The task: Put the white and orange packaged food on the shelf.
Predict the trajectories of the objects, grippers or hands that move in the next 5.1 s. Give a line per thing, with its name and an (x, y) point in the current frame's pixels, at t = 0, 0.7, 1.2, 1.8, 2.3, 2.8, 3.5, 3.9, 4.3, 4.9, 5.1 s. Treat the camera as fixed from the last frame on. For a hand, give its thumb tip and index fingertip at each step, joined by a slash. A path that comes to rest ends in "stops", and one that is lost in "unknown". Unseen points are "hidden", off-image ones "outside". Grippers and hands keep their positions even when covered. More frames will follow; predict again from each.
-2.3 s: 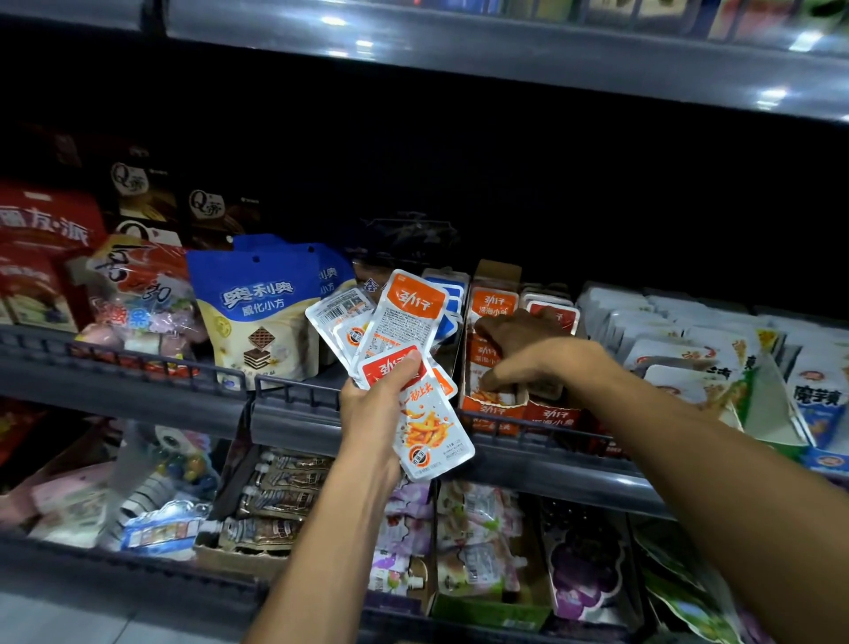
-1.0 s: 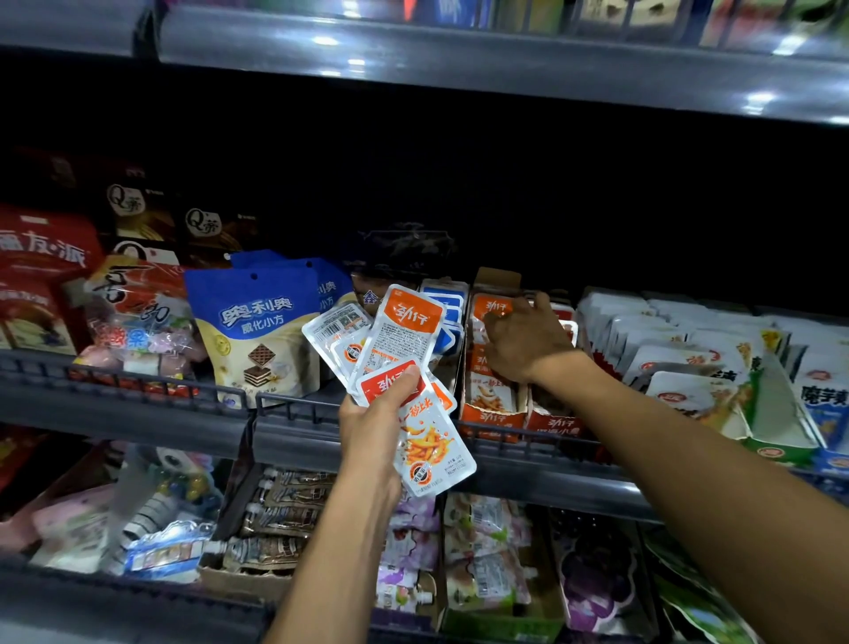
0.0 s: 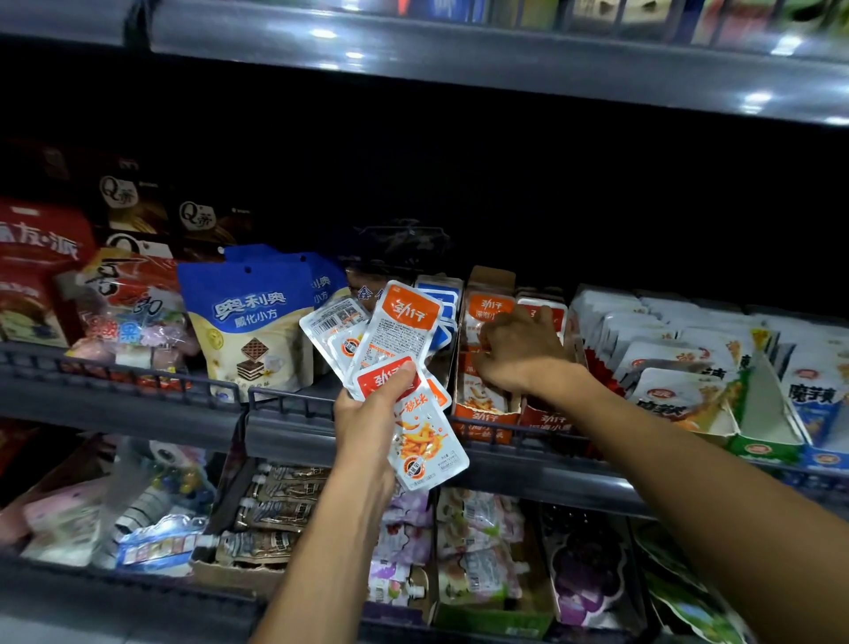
white and orange snack packet: (484, 381) (484, 380) (491, 341) (468, 338) (486, 360) (487, 385) (487, 385) (487, 385) (487, 385) hidden hidden
white and orange snack packet: (401, 327) (399, 328) (396, 325) (406, 328) (405, 328) (444, 306) (484, 274) (486, 278) (507, 317) (485, 381) (485, 381)
white and blue snack packet: (436, 337) (437, 338) hidden hidden hidden hidden (421, 328) (418, 325) (417, 324) (457, 272) (470, 266)
white and red snack packet: (417, 422) (415, 423) (413, 419) (420, 425) (414, 420) (437, 425) (415, 410) (415, 407) (414, 406) (409, 404) (362, 401)
white and orange snack packet: hidden hidden hidden hidden hidden hidden hidden hidden hidden (394, 312) (328, 322)
white and orange snack packet: (341, 336) (340, 337) (339, 334) (349, 335) (343, 335) (366, 322) (332, 346) (326, 348) (325, 347) (321, 339) (262, 362)
left hand: (416, 368)/(396, 365) (414, 367)/(394, 364) (413, 367)/(394, 362) (420, 365)/(404, 361) (413, 366)/(395, 362) (445, 367)/(429, 362) (403, 357)/(400, 356) (400, 356)/(397, 356) (400, 356)/(396, 356) (392, 352)/(384, 353) (347, 356)/(338, 360)
right hand: (470, 351)/(483, 342) (470, 365)/(481, 352) (506, 307)/(500, 296) (479, 297)/(481, 293) (495, 309)/(493, 303) (457, 296)/(469, 284) (526, 268)/(526, 258) (542, 255)/(529, 261) (509, 296)/(504, 266) (477, 278)/(490, 265) (478, 269)/(483, 254)

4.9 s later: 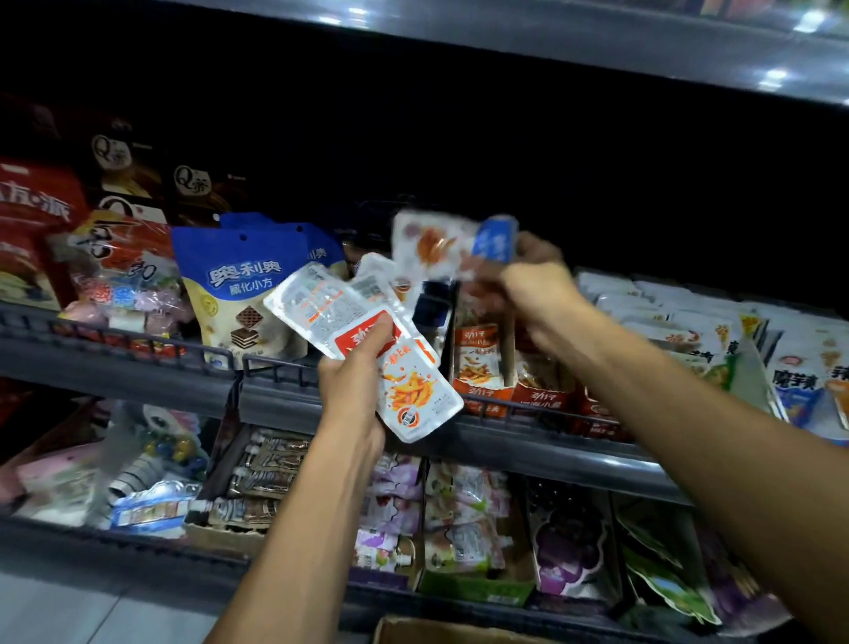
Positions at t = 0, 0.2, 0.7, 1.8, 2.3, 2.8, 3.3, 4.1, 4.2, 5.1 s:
white and blue snack packet: (454, 246) (466, 241) (423, 336) stops
white and red snack packet: (401, 376) (355, 371) (386, 382) (528, 326) (530, 351) hidden hidden hidden hidden (537, 359)
white and blue snack packet: hidden hidden hidden hidden hidden (414, 342) (501, 281) (567, 369) (570, 346) (533, 354)
white and orange snack packet: (389, 284) (323, 292) (381, 284) (422, 332) (435, 340) (483, 362) (491, 331) (514, 357) (508, 336) (453, 322)
white and orange snack packet: (316, 308) (256, 329) (310, 309) (360, 321) (377, 322) (447, 340) (441, 349) (456, 346) (446, 339) (399, 332)
left hand: (386, 324)/(378, 325) (341, 326)/(332, 330) (391, 328)/(380, 325) (406, 322)/(407, 327) (421, 321)/(418, 324) (477, 359)/(459, 333) (471, 367)/(456, 334) (480, 375)/(470, 327) (466, 365)/(454, 323) (428, 347)/(409, 314)
right hand: (473, 253)/(487, 241) (475, 245)/(481, 230) (408, 260)/(416, 264) (559, 335)/(545, 322) (555, 330)/(547, 324) (476, 309)/(469, 314) (503, 306)/(497, 306) (538, 331)/(512, 313) (549, 291)/(539, 280) (530, 335)/(515, 308)

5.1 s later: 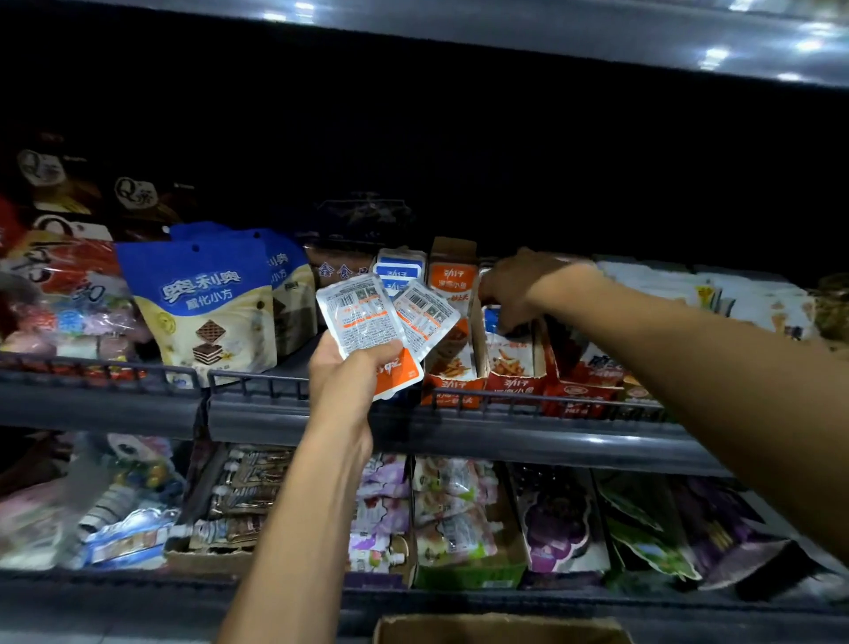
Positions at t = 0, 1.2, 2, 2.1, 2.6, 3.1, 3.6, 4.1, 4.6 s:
white and blue snack packet: (507, 343) (512, 350) (520, 251) (522, 240) (384, 338) (394, 335) stops
white and orange snack packet: (423, 319) (425, 322) (407, 317) (400, 317) (321, 313) (373, 273) (412, 343) (480, 265) (454, 362)
white and orange snack packet: (369, 333) (371, 338) (353, 334) (348, 335) (277, 344) (342, 315) (361, 333) (350, 343) (417, 307)
left hand: (400, 346)/(378, 314) (401, 348)/(380, 318) (387, 347)/(363, 317) (379, 345)/(352, 316) (318, 347)/(282, 324) (355, 327)/(344, 301) (412, 355)/(402, 321) (361, 351)/(360, 329) (407, 351)/(400, 328)
right hand: (502, 325)/(485, 299) (494, 369)/(500, 332) (537, 231)/(525, 207) (536, 225)/(530, 198) (402, 317)/(385, 284) (387, 289)/(374, 291) (463, 353)/(420, 319) (495, 259)/(492, 233) (445, 278)/(429, 296)

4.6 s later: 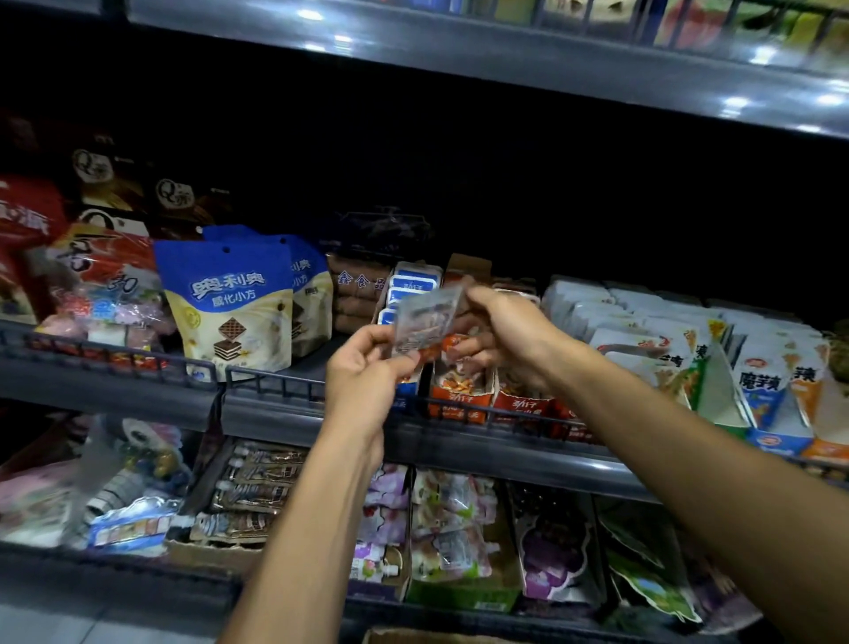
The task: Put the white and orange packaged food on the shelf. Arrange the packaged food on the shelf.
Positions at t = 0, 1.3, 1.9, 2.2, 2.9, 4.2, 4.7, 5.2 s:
white and orange snack packet: (430, 319) (464, 358) stops
left hand: (417, 361)/(412, 338) (418, 400)/(424, 374) (454, 405)/(459, 370) (519, 417)/(532, 376) (578, 424)/(558, 379) (690, 336)/(680, 290) (763, 367)/(773, 347) (776, 443)/(751, 442)
right hand: (459, 293)/(442, 309) (465, 421)/(461, 400) (509, 429)/(506, 394) (617, 448)/(613, 412) (631, 421)/(639, 411) (681, 386)/(693, 336) (785, 440)/(775, 422) (807, 474)/(787, 461)

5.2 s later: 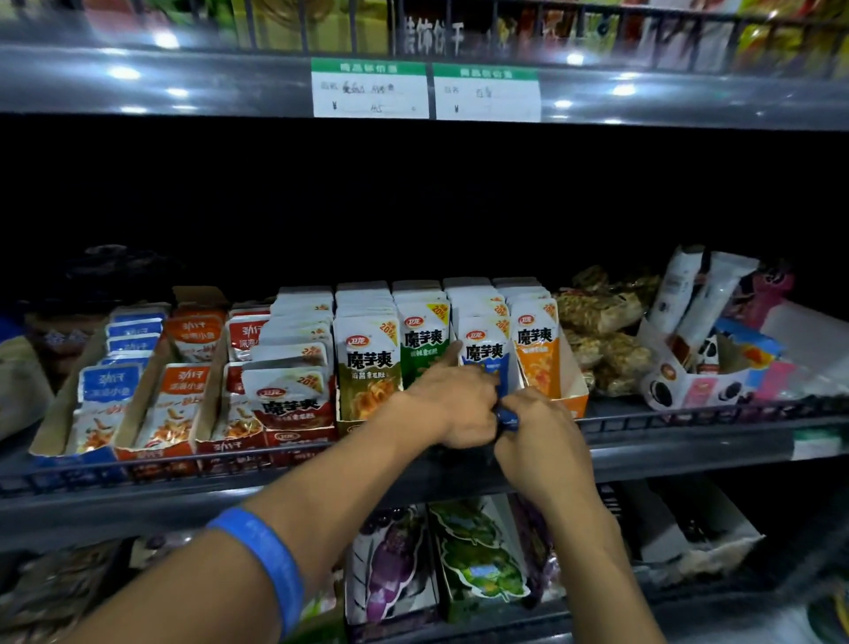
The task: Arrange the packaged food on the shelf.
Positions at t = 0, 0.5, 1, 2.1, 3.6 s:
left hand: (492, 416)/(489, 417) (476, 365)/(474, 275) (499, 359)/(487, 269) (509, 341)/(491, 256) (110, 476)/(108, 431)
right hand: (513, 442)/(501, 432) (506, 423)/(489, 397) (490, 431)/(486, 395) (540, 428)/(534, 402) (201, 513)/(215, 438)

